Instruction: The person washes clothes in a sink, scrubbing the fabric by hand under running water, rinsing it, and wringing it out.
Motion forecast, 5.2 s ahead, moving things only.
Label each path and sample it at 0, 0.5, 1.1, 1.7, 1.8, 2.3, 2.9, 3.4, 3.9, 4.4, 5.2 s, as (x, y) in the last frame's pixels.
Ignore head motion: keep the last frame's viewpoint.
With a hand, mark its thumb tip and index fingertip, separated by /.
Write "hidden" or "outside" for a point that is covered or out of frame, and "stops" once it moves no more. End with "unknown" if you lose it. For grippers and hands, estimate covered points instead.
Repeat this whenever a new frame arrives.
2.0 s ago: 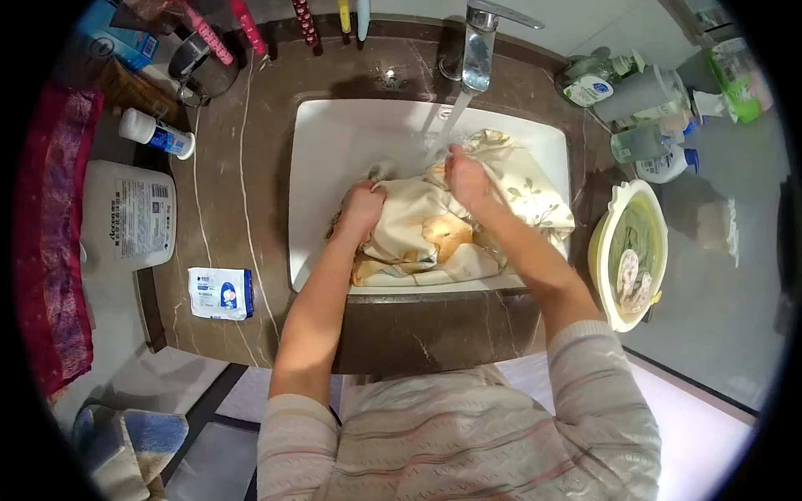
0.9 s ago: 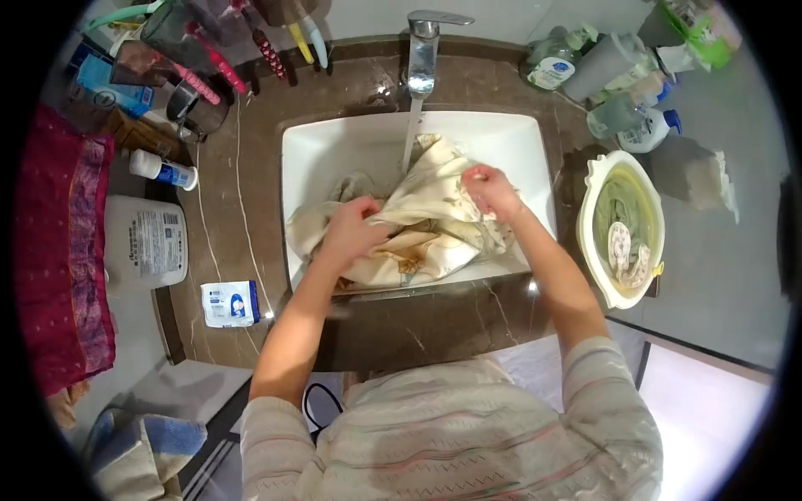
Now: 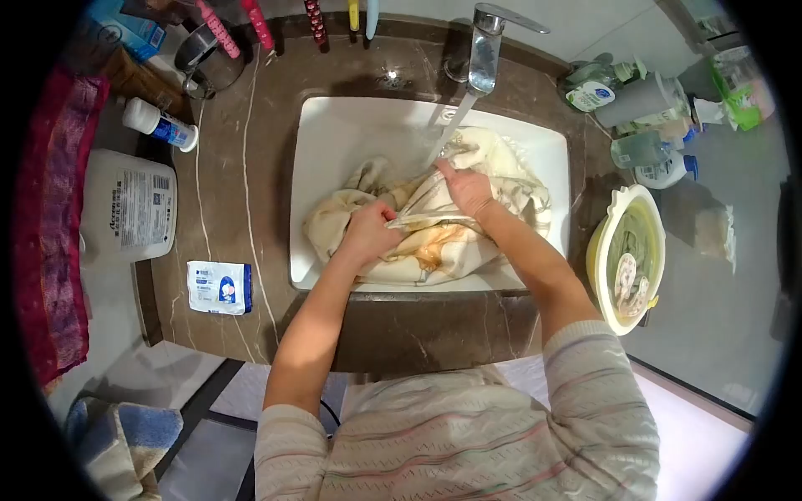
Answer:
cream patterned garment: (432, 219) (446, 217) (572, 195) (436, 207) (432, 210) (436, 210) (434, 205) (438, 208) (467, 231) (435, 206) (444, 200)
left hand: (397, 236)/(389, 221) (417, 239)/(409, 231) (631, 160)/(647, 150) (384, 235)/(366, 208) (383, 233)/(365, 212) (390, 230)/(373, 214) (433, 267)/(450, 256) (407, 211)/(396, 186) (492, 187)/(492, 172) (473, 275)/(471, 241) (411, 222)/(400, 215)
right hand: (453, 182)/(441, 163) (492, 209)/(486, 178) (609, 164)/(598, 161) (388, 214)/(370, 198) (427, 179)/(405, 163) (450, 181)/(437, 159) (462, 181)/(456, 166) (428, 225)/(418, 194) (467, 209)/(456, 179) (524, 191)/(527, 183) (420, 184)/(419, 168)

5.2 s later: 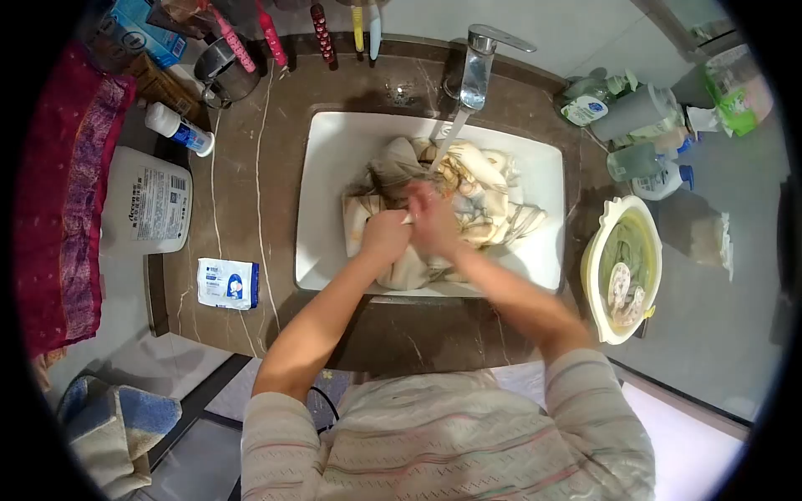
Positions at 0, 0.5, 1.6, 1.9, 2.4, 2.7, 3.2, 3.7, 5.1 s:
cream patterned garment: (441, 210) (420, 219) (440, 208) (446, 207) (425, 221) (420, 224) (423, 224) (426, 221) (424, 218)
left hand: (410, 230)/(400, 224) (372, 269)/(369, 266) (424, 233)/(421, 176) (420, 221)/(414, 176) (374, 240)/(366, 220) (366, 242)/(362, 225) (360, 240)/(352, 231) (355, 237)/(352, 226) (379, 241)/(374, 234)
right hand: (419, 195)/(418, 180) (387, 237)/(371, 212) (455, 194)/(454, 176) (456, 191)/(453, 180) (436, 193)/(435, 179) (434, 215)/(423, 199) (453, 201)/(445, 184) (456, 197)/(453, 179) (420, 181)/(417, 166)

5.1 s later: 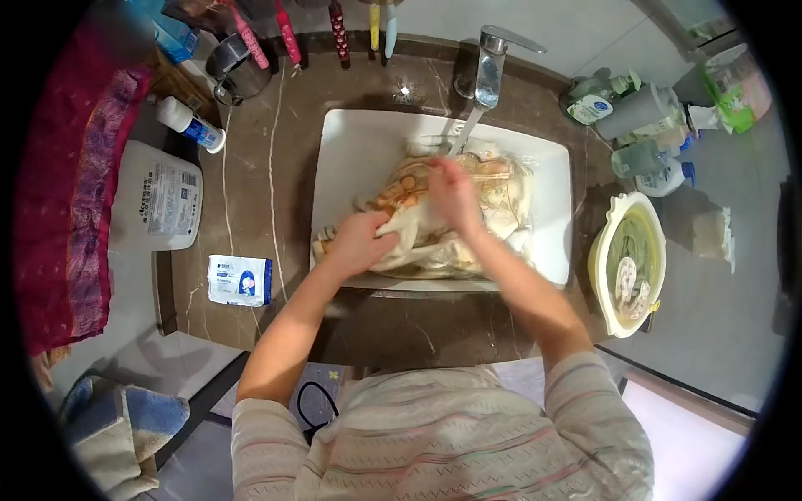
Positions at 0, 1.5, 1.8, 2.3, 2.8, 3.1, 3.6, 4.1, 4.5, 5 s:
cream patterned garment: (439, 213) (433, 211) (445, 219) (552, 152) (454, 217) (449, 215) (446, 221) (446, 211) (449, 211) (437, 214)
left hand: (395, 236)/(389, 229) (383, 197)/(378, 160) (426, 201)/(420, 197) outside (433, 230)/(418, 203) (396, 224)/(391, 219) (420, 236)/(421, 232) (440, 212)/(432, 174) (441, 206)/(437, 174) (376, 230)/(377, 214)
right hand: (433, 177)/(431, 162) (466, 200)/(464, 180) (473, 199)/(473, 191) (689, 113)/(675, 100) (452, 194)/(452, 185) (503, 171)/(497, 155) (467, 215)/(456, 200) (473, 194)/(472, 179) (476, 183)/(476, 177) (467, 190)/(461, 182)

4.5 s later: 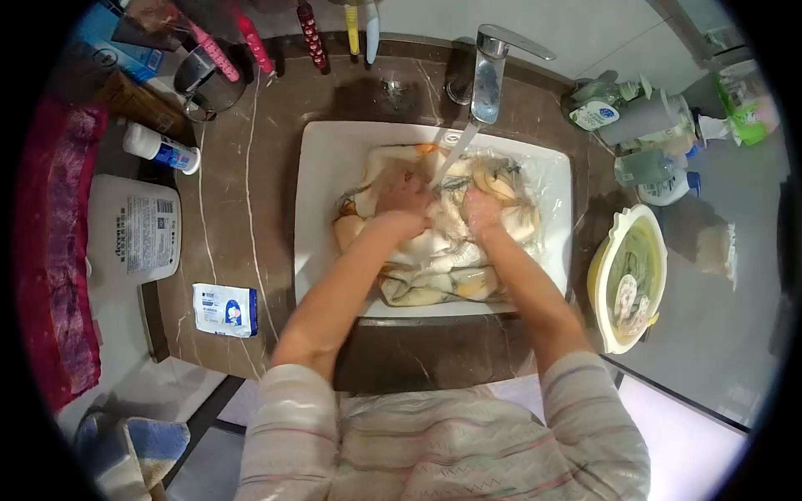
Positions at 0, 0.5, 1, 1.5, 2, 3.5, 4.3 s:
cream patterned garment: (441, 225) (428, 237) (431, 234) (449, 230) (455, 230) (439, 226) (442, 235)
left hand: (433, 222)/(428, 186) (363, 256)/(364, 236) (367, 250)/(362, 220) (380, 236)/(372, 191) (488, 80)/(461, 67) (395, 170)/(389, 169) (386, 254)/(381, 224)
right hand: (471, 194)/(470, 187) (461, 204)/(454, 195) (463, 204)/(463, 180) (445, 220)/(441, 192) (456, 238)/(452, 224) (452, 242)/(447, 228) (402, 236)/(390, 220)

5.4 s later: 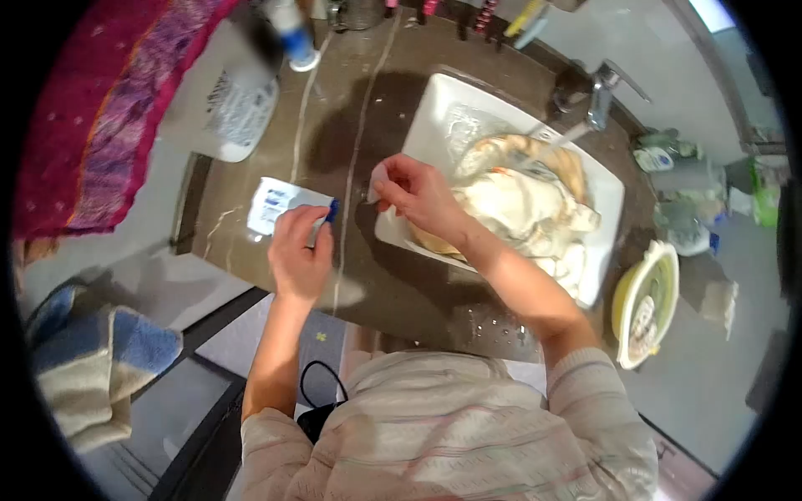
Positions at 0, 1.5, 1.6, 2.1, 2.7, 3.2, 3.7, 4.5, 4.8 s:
cream patterned garment: (516, 210) (542, 213) (535, 210) (535, 212) (525, 212) (547, 222) (678, 234) (529, 202) (527, 207)
left hand: (323, 228)/(324, 212) (472, 228)/(458, 202) (463, 230)/(450, 205) (473, 227)/(474, 212) (462, 215)/(454, 176) (433, 207)/(432, 173) (683, 192)/(712, 130) (505, 223)/(495, 167) (498, 222)/(482, 170)
right hand: (378, 185)/(377, 180) (520, 192)/(522, 182) (517, 201)/(518, 194) (501, 200)/(496, 185) (535, 208)/(528, 190) (610, 214)/(603, 207) (709, 235)/(705, 228) (540, 189)/(542, 180) (541, 182)/(540, 178)

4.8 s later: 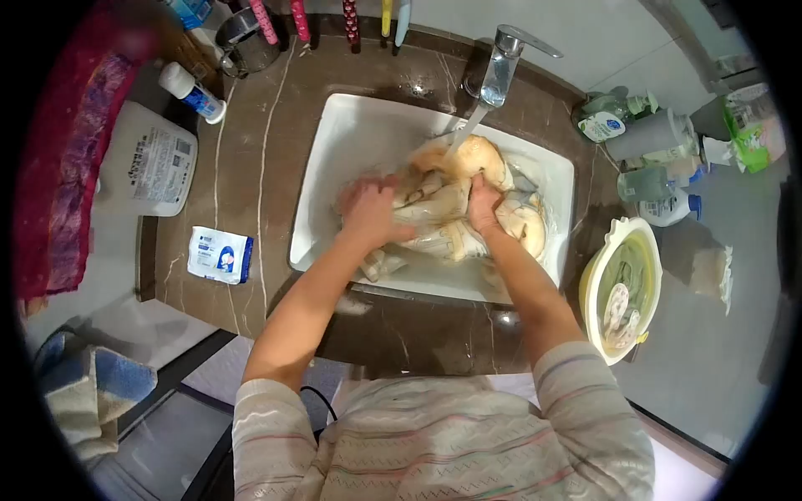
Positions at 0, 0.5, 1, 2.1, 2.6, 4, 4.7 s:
cream patterned garment: (445, 210) (442, 214) (430, 215) (438, 209) (448, 211) (477, 230) (454, 197)
left hand: (416, 232)/(394, 181) (398, 247)/(408, 220) (361, 230)/(371, 205) (384, 195)/(379, 140) (380, 208)/(396, 195) (428, 236)/(446, 216) (415, 222)/(410, 180)
right hand: (474, 179)/(474, 175) (458, 192)/(454, 180) (442, 204)/(429, 183) (482, 196)/(479, 167) (418, 189)/(414, 173) (544, 233)/(546, 225) (480, 210)/(485, 186)

